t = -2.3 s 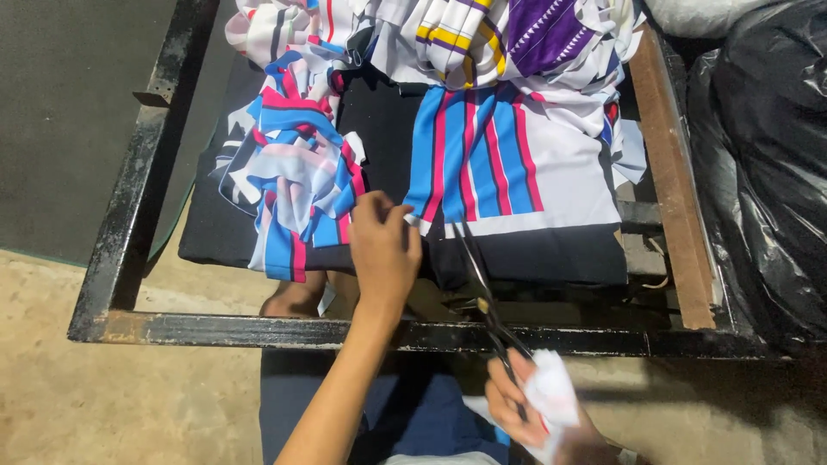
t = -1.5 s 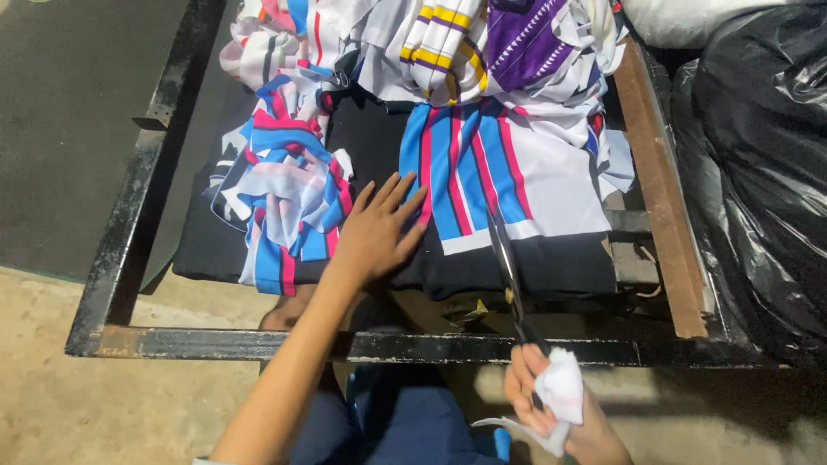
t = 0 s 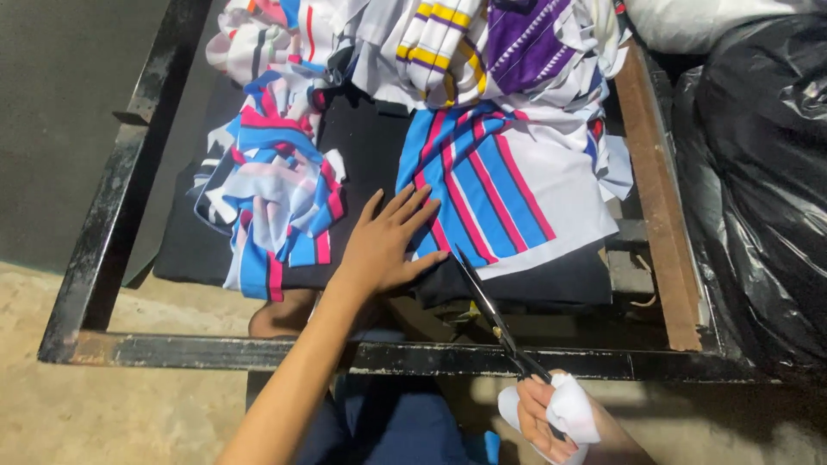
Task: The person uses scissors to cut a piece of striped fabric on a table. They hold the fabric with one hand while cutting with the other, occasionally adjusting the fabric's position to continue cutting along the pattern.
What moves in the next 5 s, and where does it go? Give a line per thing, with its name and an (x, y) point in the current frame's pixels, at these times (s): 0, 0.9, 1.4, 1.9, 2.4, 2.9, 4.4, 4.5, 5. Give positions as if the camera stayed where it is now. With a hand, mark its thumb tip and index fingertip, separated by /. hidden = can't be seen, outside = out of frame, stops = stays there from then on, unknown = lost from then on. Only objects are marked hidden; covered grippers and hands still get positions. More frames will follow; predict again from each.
black scissors with white cloth-wrapped handle: (504, 336) (494, 333) (492, 337) (489, 335) (488, 328) (481, 320) (476, 306) stops
left hand: (446, 255)/(439, 198) (443, 258)/(418, 191) stops
right hand: (533, 384)/(554, 421) (502, 366)/(538, 426) (493, 370)/(517, 443) (492, 365)/(531, 427) (494, 363)/(520, 427) (481, 351)/(507, 421) (478, 334)/(506, 377) (479, 335)/(505, 384) (477, 334)/(506, 390)

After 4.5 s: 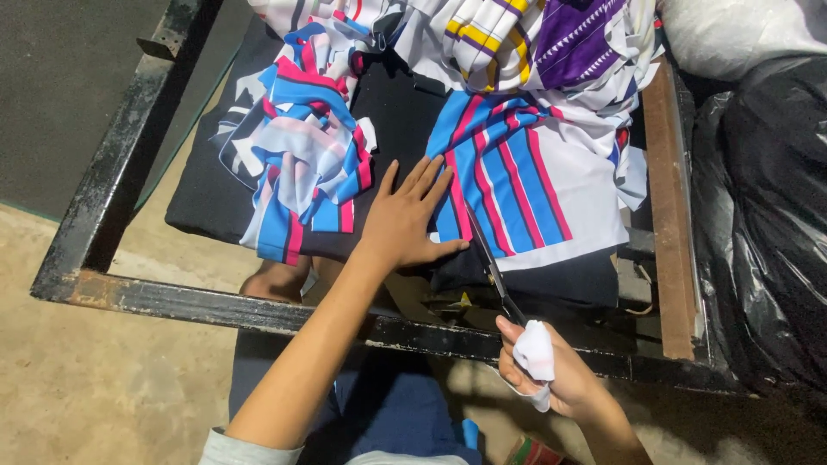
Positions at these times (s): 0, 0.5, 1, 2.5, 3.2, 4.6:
black scissors with white cloth-wrapped handle: (500, 288) (500, 286) (501, 285) (498, 286) (491, 278) (476, 264)
right hand: (501, 318)/(523, 367) (500, 317)/(525, 372) (499, 315)/(526, 370) (498, 316)/(517, 371) (484, 303)/(502, 368) (461, 290)/(479, 340)

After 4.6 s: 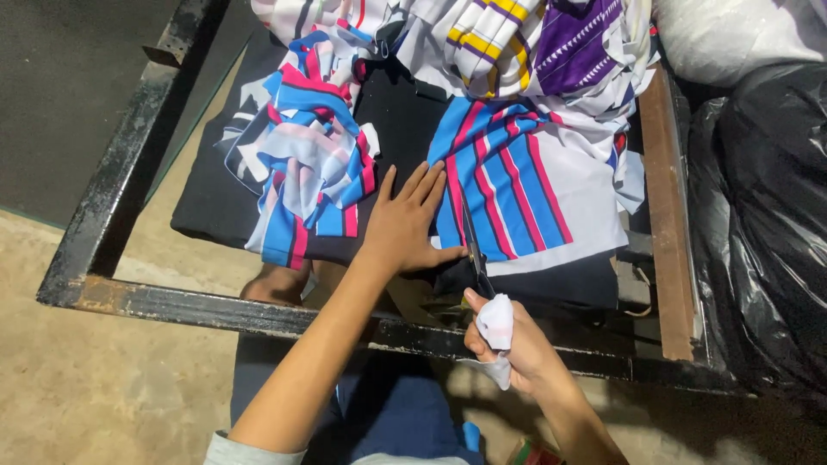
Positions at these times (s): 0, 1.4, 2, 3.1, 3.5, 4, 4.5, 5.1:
black scissors with white cloth-wrapped handle: (479, 267) (610, 235) (545, 249) (473, 318) (469, 319) (537, 284) (541, 176) (620, 153)
blue, pink and white striped fabric: (509, 185) (525, 193) (522, 191) (512, 193) (512, 194) (510, 192) (514, 180) (500, 156)
left hand: (469, 251)/(444, 170) (461, 232)/(462, 184) (453, 232)/(456, 191) (449, 227)/(448, 181) (449, 227)/(446, 182) (419, 215)/(438, 187) (431, 201)/(461, 178) (422, 203)/(447, 161)
right hand: (465, 293)/(483, 342) (580, 250)/(564, 260) (540, 274)/(532, 299) (467, 343)/(468, 401) (457, 344)/(459, 413) (517, 323)/(496, 371) (509, 194)/(498, 204) (567, 187)/(554, 189)

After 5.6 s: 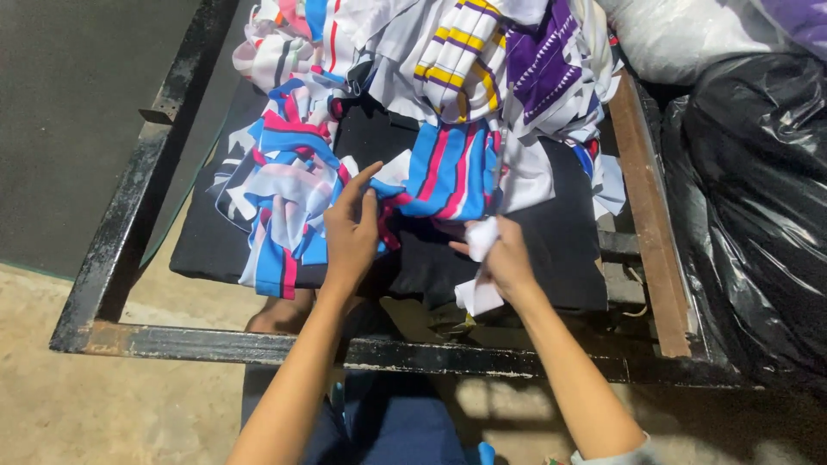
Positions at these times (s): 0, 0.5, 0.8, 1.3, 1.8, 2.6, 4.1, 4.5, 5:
black scissors with white cloth-wrapped handle: (491, 200) (468, 197) (454, 182) (609, 199) (555, 194) (574, 193) (532, 201) (552, 200) (508, 341)
blue, pink and white striped fabric: (459, 172) (446, 177) (441, 174) (485, 199) (485, 189) (486, 191) (500, 196) (502, 194) (495, 195)
left hand: (366, 194)/(380, 159) (350, 190)/(361, 160) (354, 191)/(366, 165) (413, 243)/(435, 212) (421, 226)/(425, 218) (410, 231)/(417, 213) (483, 223)/(474, 164) (472, 216)/(475, 190) (464, 244)/(462, 192)
right hand: (467, 222)/(468, 226) (440, 224)/(435, 226) (442, 218)/(438, 211) (564, 228)/(559, 219) (512, 236)/(509, 245) (546, 244)/(545, 257) (503, 238)/(500, 232) (517, 243)/(515, 237) (577, 440)/(537, 410)

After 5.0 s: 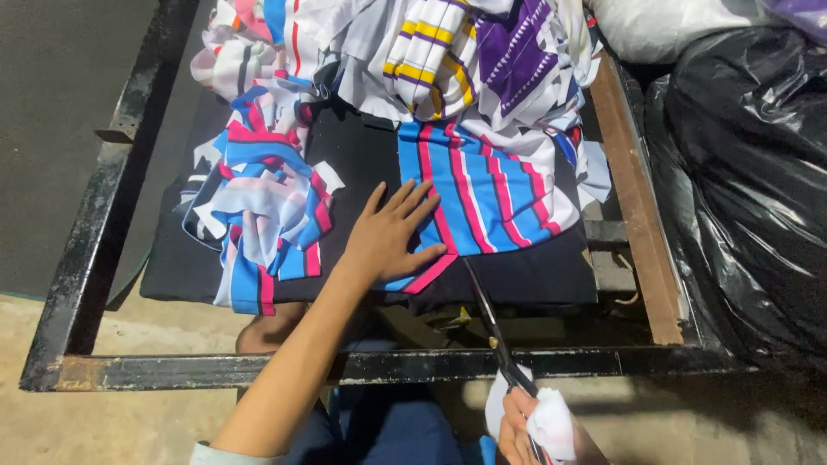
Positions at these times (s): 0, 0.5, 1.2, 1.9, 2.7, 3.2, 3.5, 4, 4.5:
black scissors with white cloth-wrapped handle: (498, 342) (494, 338) (496, 332) (491, 329) (488, 325) (485, 323) (485, 321) (483, 314) (480, 307)
left hand: (445, 247)/(440, 192) (443, 248)/(424, 187) stops
right hand: (572, 440)/(530, 412) (499, 371)/(532, 428) (509, 368)/(524, 411) (489, 359)/(511, 433) (486, 354)/(509, 432) (483, 350)/(505, 426) (486, 351)/(514, 411) (479, 344)/(505, 418) (478, 336)/(502, 403)

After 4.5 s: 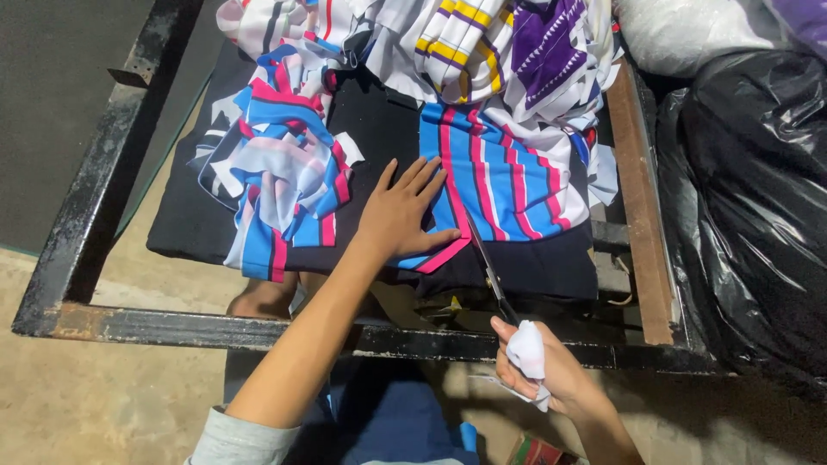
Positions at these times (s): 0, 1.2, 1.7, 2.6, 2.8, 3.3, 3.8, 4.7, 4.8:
black scissors with white cloth-wrapped handle: (498, 291) (493, 281) (490, 276) (484, 259) (484, 254) (481, 251) (478, 248) (474, 236) (473, 237)
right hand: (492, 319)/(513, 384) (489, 309)/(509, 366) (485, 306)/(505, 366) (484, 288)/(517, 324) (484, 283)/(514, 316) (482, 278)/(499, 314) (477, 278)/(496, 311) (471, 256)/(485, 290) (468, 260)/(486, 294)

